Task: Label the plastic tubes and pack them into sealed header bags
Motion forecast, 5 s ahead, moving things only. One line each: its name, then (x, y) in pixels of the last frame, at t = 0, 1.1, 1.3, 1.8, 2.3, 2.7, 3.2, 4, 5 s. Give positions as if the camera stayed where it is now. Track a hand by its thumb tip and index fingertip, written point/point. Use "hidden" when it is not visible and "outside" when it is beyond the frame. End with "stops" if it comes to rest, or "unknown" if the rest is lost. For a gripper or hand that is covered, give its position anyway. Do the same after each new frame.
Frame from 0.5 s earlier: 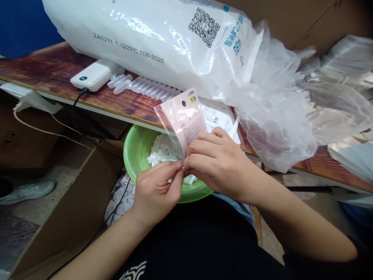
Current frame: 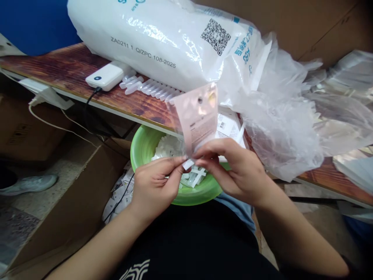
clear header bag with printed card: (197, 121) (199, 130) (144, 109) (125, 100) (166, 109) (174, 112) (175, 114) (183, 123) (221, 163)
white adhesive liner strip: (188, 164) (178, 156) (229, 173) hidden hidden hidden hidden hidden hidden
left hand: (181, 168)/(188, 162) (172, 166)/(178, 162) (151, 151)/(151, 148) (142, 147)/(141, 146) (166, 161)/(165, 159) (175, 161)/(176, 158) (180, 162)/(182, 163) (191, 161)/(190, 160) (206, 140)/(210, 138)
right hand: (204, 168)/(200, 164) (193, 175)/(189, 181) (249, 186)/(262, 188) (210, 172)/(211, 169) (212, 161)/(220, 143) (215, 142)/(224, 141) (217, 131)/(224, 136) (207, 146)/(207, 131) (222, 169)/(221, 142)

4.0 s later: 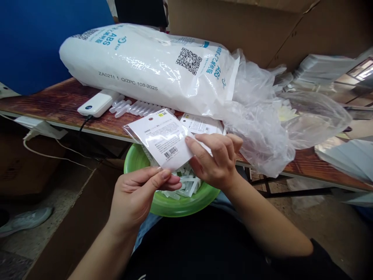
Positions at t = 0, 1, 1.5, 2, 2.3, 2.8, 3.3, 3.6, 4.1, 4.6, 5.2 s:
clear header bag with printed card: (162, 140) (190, 171) (204, 174) (185, 221) (179, 200) (174, 191) (130, 223) (114, 235) hidden hidden hidden
clear header bag with printed card: (201, 126) (201, 126) (201, 126) (201, 126) (201, 126) (201, 126) (201, 126) (201, 126) (201, 126) (198, 129) (203, 134)
left hand: (173, 173)/(171, 171) (176, 154)/(179, 152) (194, 151)/(190, 153) (188, 192)/(188, 202) (183, 192)/(181, 199) (170, 196)/(160, 209) unknown
right hand: (189, 156)/(183, 144) (191, 176)/(189, 153) (198, 159)/(202, 152) outside/(199, 275) (205, 211)/(203, 169) (165, 193)/(176, 192) (216, 146)/(213, 143) (207, 142)/(206, 133) (209, 139)/(208, 141) (209, 152)/(200, 140) (214, 146)/(212, 150)

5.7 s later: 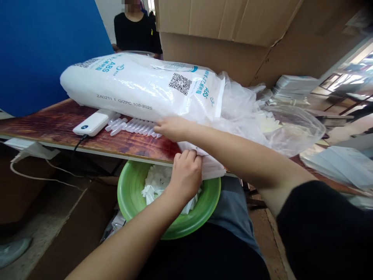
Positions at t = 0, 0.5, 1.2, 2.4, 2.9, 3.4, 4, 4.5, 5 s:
clear header bag with printed card: (201, 153) (194, 145) (203, 147) (203, 145) (204, 144) (204, 144) (203, 145) stops
small bunch of translucent plastic tubes: hidden hidden hidden hidden hidden hidden (250, 164) (207, 156) (206, 154)
left hand: (197, 162)/(200, 164) (199, 160)/(199, 157) (199, 158)/(201, 153) (204, 162)/(208, 157) (203, 166)/(208, 155) (203, 166)/(208, 155) (203, 168)/(208, 157) (204, 168)/(207, 162) (204, 171)/(206, 164)
right hand: (167, 132)/(160, 136) (186, 127)/(185, 117) (215, 165)/(206, 160) unknown

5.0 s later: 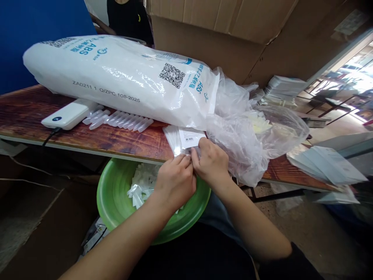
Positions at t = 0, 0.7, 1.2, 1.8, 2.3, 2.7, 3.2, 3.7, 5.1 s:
clear header bag with printed card: (191, 142) (191, 143) (190, 142) (191, 143) (189, 142) (192, 144) (197, 146) (188, 178) (194, 167)
white adhesive liner strip: hidden hidden hidden hidden hidden hidden (198, 156) (196, 143) (197, 184)
small bunch of translucent plastic tubes: (197, 152) (196, 149) hidden hidden hidden hidden (197, 148) (190, 170) hidden
left hand: (194, 170)/(196, 162) (189, 167)/(194, 162) (183, 168)/(192, 160) (182, 166)/(191, 160) (181, 167)/(190, 160) (173, 155)/(183, 149) (180, 142)/(184, 140) (173, 139)/(168, 142) (187, 188)/(175, 196)
right hand: (195, 148)/(198, 147) (195, 158)/(191, 134) (192, 146)/(189, 135) (194, 146)/(191, 137) (192, 144)/(187, 135) (202, 145)/(196, 139) (215, 151)/(211, 141) (224, 150)/(221, 145) (209, 175)/(213, 181)

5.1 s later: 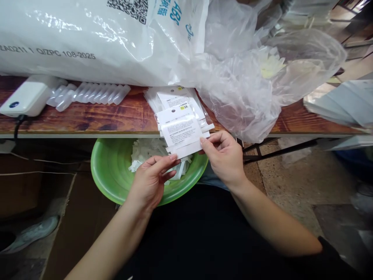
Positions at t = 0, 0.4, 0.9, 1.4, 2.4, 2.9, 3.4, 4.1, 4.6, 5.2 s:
clear header bag with printed card: (182, 132) (180, 132) (179, 133) (178, 131) (153, 115) (129, 116) (11, 120) (62, 116) (108, 111) (132, 113)
white adhesive liner strip: (188, 150) (189, 150) (189, 150) (188, 150) hidden hidden (182, 157) hidden hidden hidden
left hand: (177, 156)/(165, 166) (182, 157)/(180, 156) (180, 159)/(184, 160) (181, 156)/(182, 160) (161, 166)/(168, 159) (153, 167)/(158, 162) (88, 163)/(89, 161) (103, 179)/(104, 189) (129, 166)/(130, 168) (143, 155)/(143, 153)
right hand: (201, 139)/(207, 144) (201, 138)/(207, 143) (201, 137)/(206, 140) (201, 136)/(207, 141) (161, 164)/(165, 163) (153, 158)/(162, 160) (189, 143)/(193, 140) (157, 166)/(152, 135) (165, 140)/(181, 136) (172, 121)/(187, 126)

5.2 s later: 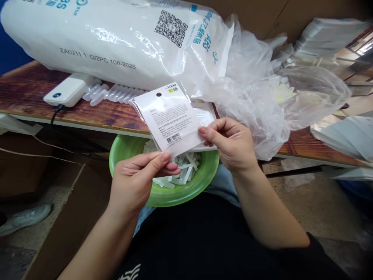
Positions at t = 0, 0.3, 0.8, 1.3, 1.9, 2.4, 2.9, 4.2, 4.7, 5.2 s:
clear header bag with printed card: (169, 119) (176, 129) (173, 131) (172, 125) (182, 140) (199, 155) (172, 219) hidden (72, 253) hidden
right hand: (202, 130)/(210, 136) (197, 128)/(209, 137) (196, 146)/(190, 131) (191, 140)/(182, 129) (189, 147)/(190, 121) (200, 133)/(201, 132) (206, 263)/(200, 264) unknown

